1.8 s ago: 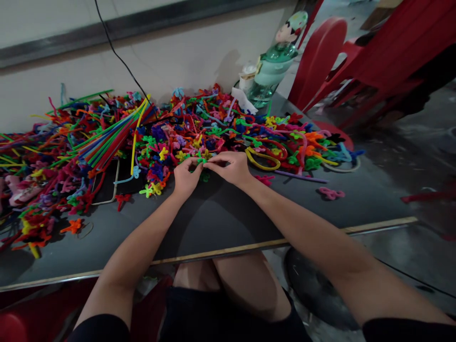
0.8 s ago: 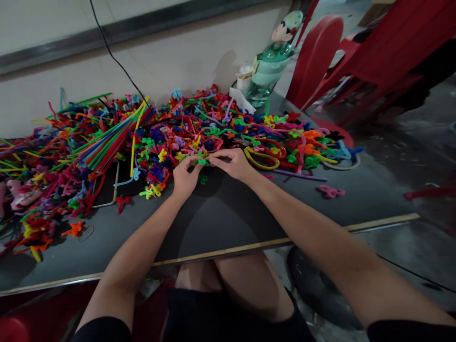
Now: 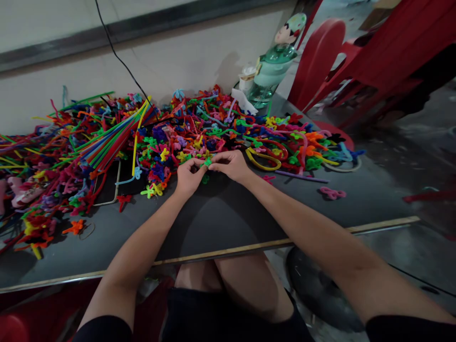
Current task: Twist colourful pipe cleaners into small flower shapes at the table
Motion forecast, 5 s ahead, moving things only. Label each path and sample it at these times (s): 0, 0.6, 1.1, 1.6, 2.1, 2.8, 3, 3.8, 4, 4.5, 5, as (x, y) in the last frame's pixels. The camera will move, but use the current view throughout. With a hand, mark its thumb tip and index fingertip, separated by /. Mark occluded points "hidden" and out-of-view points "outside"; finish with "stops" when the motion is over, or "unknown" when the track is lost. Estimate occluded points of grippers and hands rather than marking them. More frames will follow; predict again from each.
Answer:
left hand: (207, 164)/(206, 166) (205, 163)/(208, 155) (207, 162)/(206, 159) (213, 168)/(207, 165) (209, 162)/(204, 162) (205, 159)/(206, 160) (208, 162)/(206, 161) (211, 165)/(212, 161) (211, 169)/(212, 159) (205, 168)/(209, 159) (201, 161)/(202, 157)
right hand: (207, 168)/(209, 165) (207, 159)/(206, 158) (207, 162)/(207, 162) (207, 169)/(211, 168) (207, 163)/(204, 158) (207, 163)/(209, 164) (207, 165)/(211, 165) (208, 167)/(212, 168) (208, 165)/(212, 167) stops

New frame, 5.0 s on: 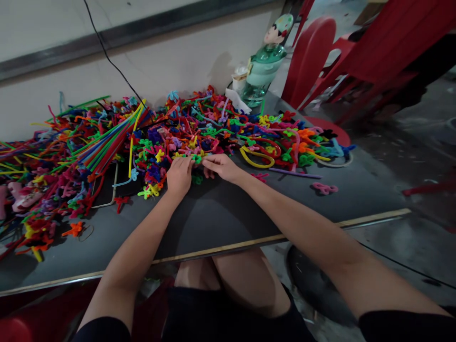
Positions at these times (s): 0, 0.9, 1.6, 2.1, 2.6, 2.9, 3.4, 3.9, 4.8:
left hand: (195, 161)/(196, 158) (200, 170)/(200, 161) (198, 166)/(200, 158) (203, 164)/(199, 165) stops
right hand: (200, 163)/(200, 170) (199, 164)/(202, 174) (199, 164)/(198, 172) (198, 159)/(202, 159) (198, 158)/(204, 161) (198, 159)/(204, 162) (198, 159)/(202, 163) (199, 159)/(200, 159) (200, 158)/(198, 158)

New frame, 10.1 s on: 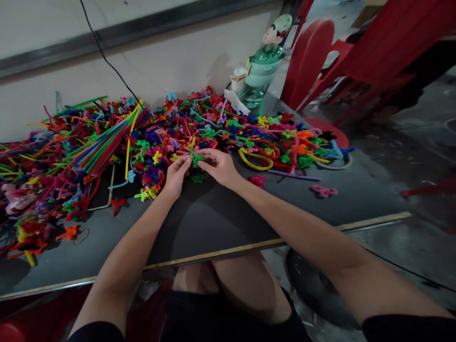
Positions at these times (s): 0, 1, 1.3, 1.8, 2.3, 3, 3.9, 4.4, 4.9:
light blue pipe cleaner: (203, 118) (203, 118) (203, 118) (203, 118) (203, 118) (203, 118) (205, 117) (199, 91) (210, 127)
left hand: (194, 159)/(193, 160) (195, 160)/(192, 160) (195, 160)/(193, 159) (194, 164)/(195, 161) (190, 160)/(192, 158) (192, 167)/(198, 151) (202, 180)/(211, 177) (202, 180)/(211, 177) (200, 178)/(208, 174)
right hand: (197, 164)/(195, 154) (200, 161)/(198, 156) (200, 161)/(198, 157) (197, 165)/(198, 167) (201, 155)/(199, 161) (206, 153)/(203, 158) (208, 123)/(205, 117) (215, 89)/(212, 98) (209, 107)/(204, 97)

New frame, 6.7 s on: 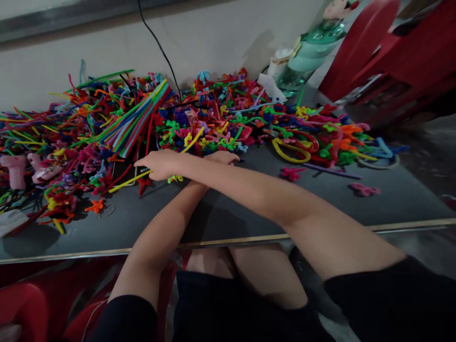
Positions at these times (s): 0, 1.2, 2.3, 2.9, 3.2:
yellow pipe cleaner: (160, 169) (129, 119) (245, 146) (244, 138) (242, 138)
left hand: (228, 161)/(237, 163) (228, 163)/(230, 156) (233, 150)/(235, 144) (237, 152)/(236, 152) (231, 144)/(231, 143)
right hand: (153, 174)/(134, 169) (114, 121)/(126, 109) (251, 133)/(245, 131) (237, 138)/(231, 137) (235, 144)/(228, 145)

